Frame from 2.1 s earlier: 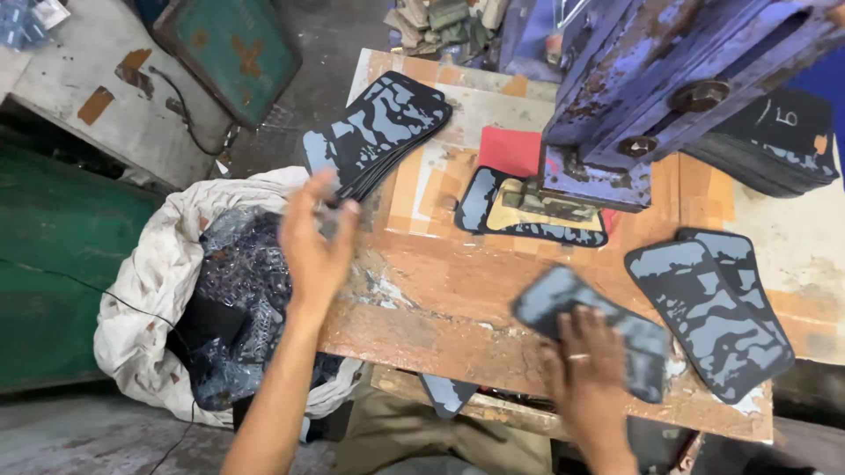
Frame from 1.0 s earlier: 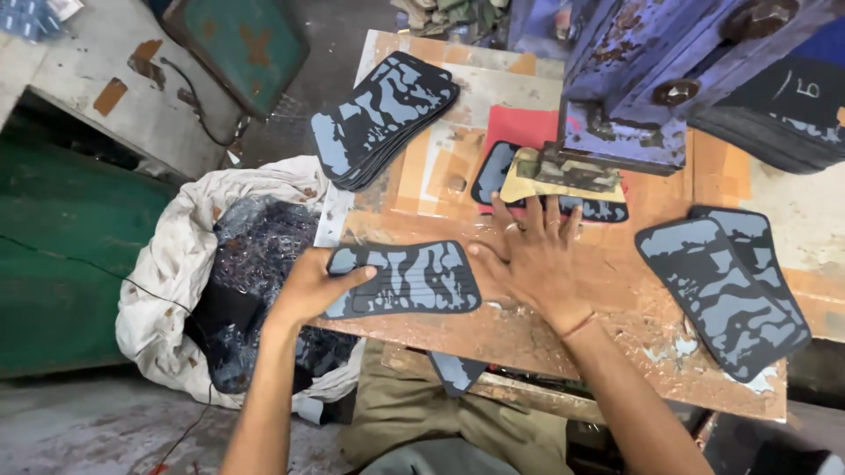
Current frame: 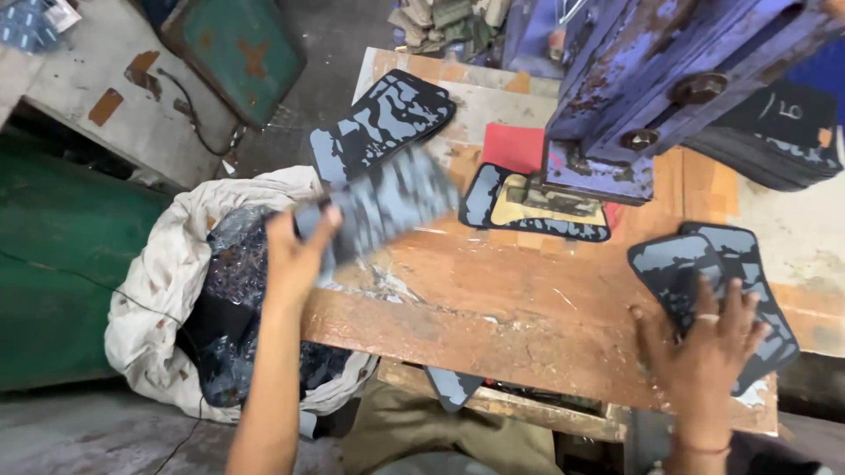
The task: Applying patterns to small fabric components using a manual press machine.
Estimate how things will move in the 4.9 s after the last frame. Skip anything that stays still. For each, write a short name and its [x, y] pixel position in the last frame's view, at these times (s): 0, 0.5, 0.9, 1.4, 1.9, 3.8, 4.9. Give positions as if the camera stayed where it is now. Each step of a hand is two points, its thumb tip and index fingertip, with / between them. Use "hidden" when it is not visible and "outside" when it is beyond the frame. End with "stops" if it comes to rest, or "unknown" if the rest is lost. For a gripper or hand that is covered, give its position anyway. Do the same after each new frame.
camouflage fabric piece: [379, 208] [378, 134] stops
camouflage fabric piece: [532, 211] [532, 211] [545, 224] [395, 299] [403, 269] hidden hidden
camouflage fabric piece: [700, 297] [563, 300] [553, 296] [534, 210] stops
left hand: [336, 215]/[335, 203] [414, 217]/[401, 173] [479, 211]/[466, 216] [363, 293]/[362, 287] [364, 260]/[363, 251] outside outside
right hand: [645, 312]/[707, 281] [528, 329]/[548, 299] [488, 347]/[513, 303] [462, 270]/[487, 218] [522, 323]/[534, 279] unknown

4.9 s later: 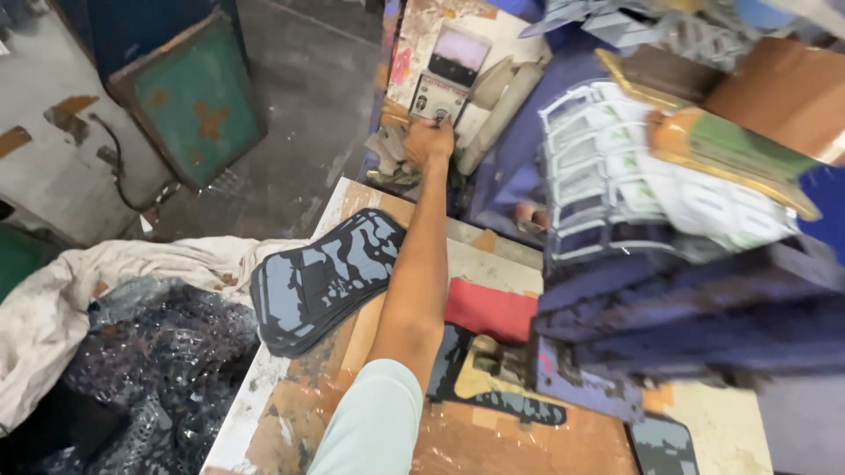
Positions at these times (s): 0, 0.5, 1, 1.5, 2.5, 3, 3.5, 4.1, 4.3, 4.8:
camouflage fabric piece: [491, 383] [491, 383] [491, 383] [491, 383] outside outside [318, 466] [315, 463] [307, 438] [334, 261]
camouflage fabric piece: [664, 449] [664, 449] [648, 474] outside [501, 453] [477, 395] [480, 398] [495, 400] stops
timer knob: [442, 117] [445, 129] [450, 150] [450, 150] hidden hidden hidden hidden hidden hidden
left hand: [447, 118]/[434, 120] [386, 308]/[376, 296] [334, 470]/[328, 447] [338, 474]/[330, 453] outside/[263, 441] [269, 471]/[274, 459] [268, 472]/[271, 460] [269, 465]/[266, 460] [260, 430]/[257, 427] [311, 322]/[294, 284]

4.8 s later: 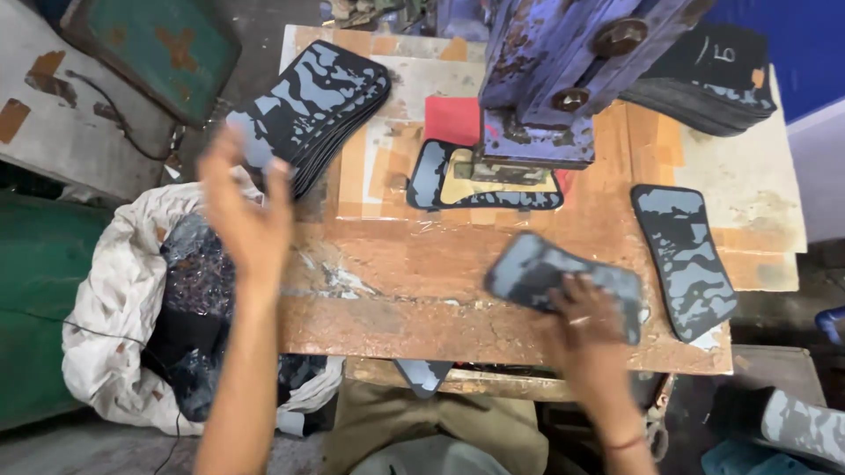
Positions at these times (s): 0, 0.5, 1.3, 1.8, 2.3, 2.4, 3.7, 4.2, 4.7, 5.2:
camouflage fabric piece: [483, 182] [485, 190] [349, 296] [355, 288] [353, 294] [352, 290] [305, 117] stops
camouflage fabric piece: [564, 286] [502, 267] [478, 194] [482, 189] [484, 193] [484, 193] [447, 229] [337, 304] stops
camouflage fabric piece: [683, 261] [683, 261] [683, 261] [683, 261] [683, 261] [683, 261] [515, 285] [482, 175] [480, 194] [476, 187]
left hand: [292, 164]/[257, 127] [432, 193]/[416, 197] [312, 289]/[311, 293] [316, 285]/[313, 286] [312, 291]/[310, 293] [312, 290]/[310, 292] [384, 234]/[374, 227] [305, 298]/[301, 300] [308, 300]/[295, 310] [305, 301]/[301, 308]
right hand: [560, 311]/[571, 287] [449, 327]/[467, 282] [425, 266]/[434, 206] [416, 268]/[434, 210] [469, 338]/[479, 291] [479, 336]/[488, 291] [450, 349]/[474, 300] [420, 254]/[440, 198] [423, 288]/[439, 229] [487, 326]/[496, 283]

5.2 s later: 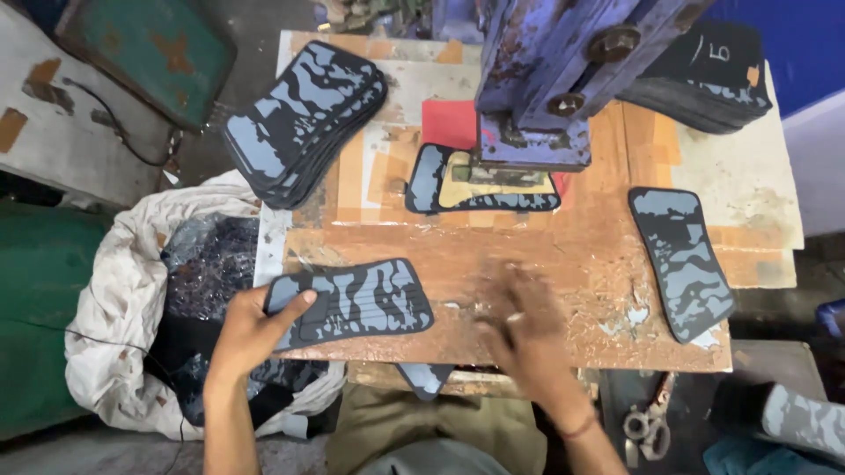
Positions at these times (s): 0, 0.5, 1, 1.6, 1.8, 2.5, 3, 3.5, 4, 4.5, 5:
camouflage fabric piece: [347, 303] [292, 98] [291, 123] [291, 123] [291, 123] [291, 123] hidden hidden hidden hidden hidden
camouflage fabric piece: [481, 186] [481, 186] [480, 178] [338, 295] [344, 288] [333, 290] [284, 121] stops
camouflage fabric piece: [680, 263] [677, 223] [498, 270] [471, 186] [475, 191] [475, 186] [475, 186] [483, 173] [349, 301] [362, 299] [354, 304]
camouflage fabric piece: hidden hidden [667, 274] [667, 274] [667, 274] [667, 274] [653, 265] [496, 268] [483, 196] [480, 188] [471, 196]
left hand: [309, 300]/[306, 307] [252, 106]/[219, 72] [418, 182]/[399, 164] [304, 302]/[304, 297] [308, 296]/[306, 302] [301, 292]/[300, 285] [267, 136]/[208, 97] [426, 168]/[409, 172] [304, 299]/[308, 284] [329, 301]/[325, 290] [319, 307]/[317, 294]
right hand: [492, 320]/[500, 276] [680, 251]/[691, 239] [465, 302]/[479, 276] [413, 263]/[428, 202] [411, 264]/[430, 206] [503, 321]/[508, 287] [651, 282]/[652, 275] [456, 311]/[471, 280] [429, 265]/[445, 210] [418, 266]/[435, 207] [462, 340]/[467, 293]

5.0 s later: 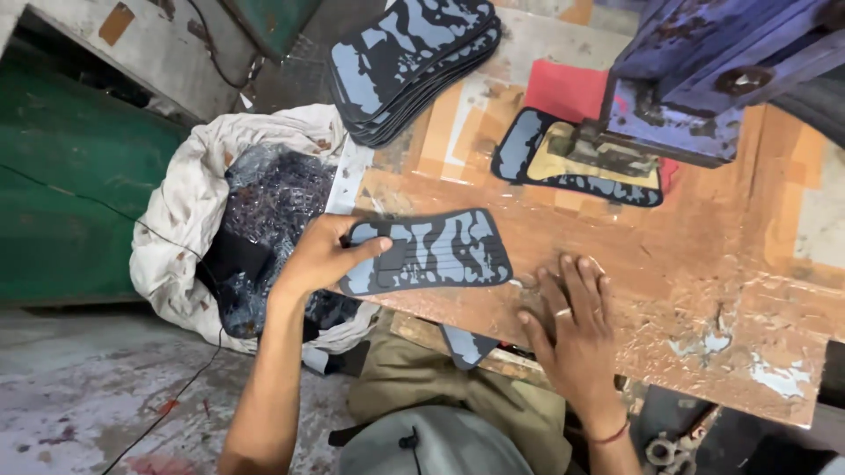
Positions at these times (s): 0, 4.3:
right hand: [523, 314]/[542, 268] outside

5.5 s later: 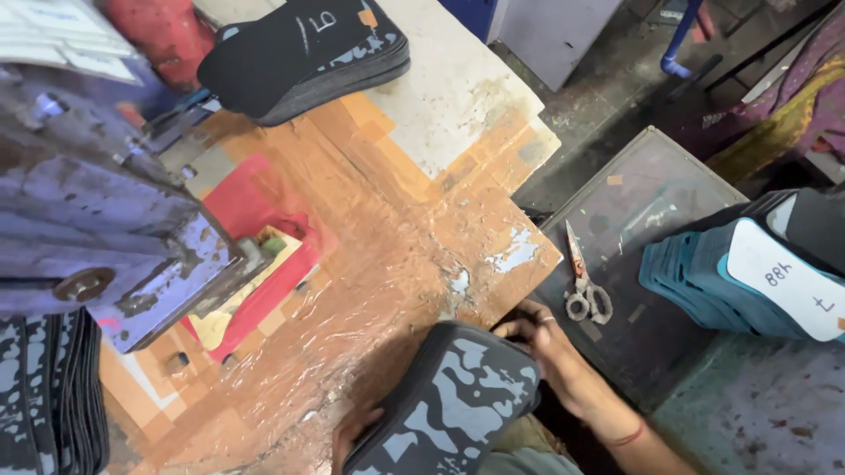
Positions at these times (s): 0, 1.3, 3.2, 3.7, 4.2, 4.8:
thick stack of camouflage fabric pieces: [449, 406] [451, 428] [336, 184] [305, 229] stops
camouflage fabric piece: hidden hidden [422, 79] [417, 62] [405, 162] [299, 345]
left hand: [375, 443]/[378, 423] [371, 456]/[350, 348] outside unknown
right hand: [545, 325]/[504, 307] [570, 420]/[520, 380] [480, 129]/[489, 94] [417, 115]/[429, 89] [426, 224]/[417, 214] [309, 463]/[277, 407]

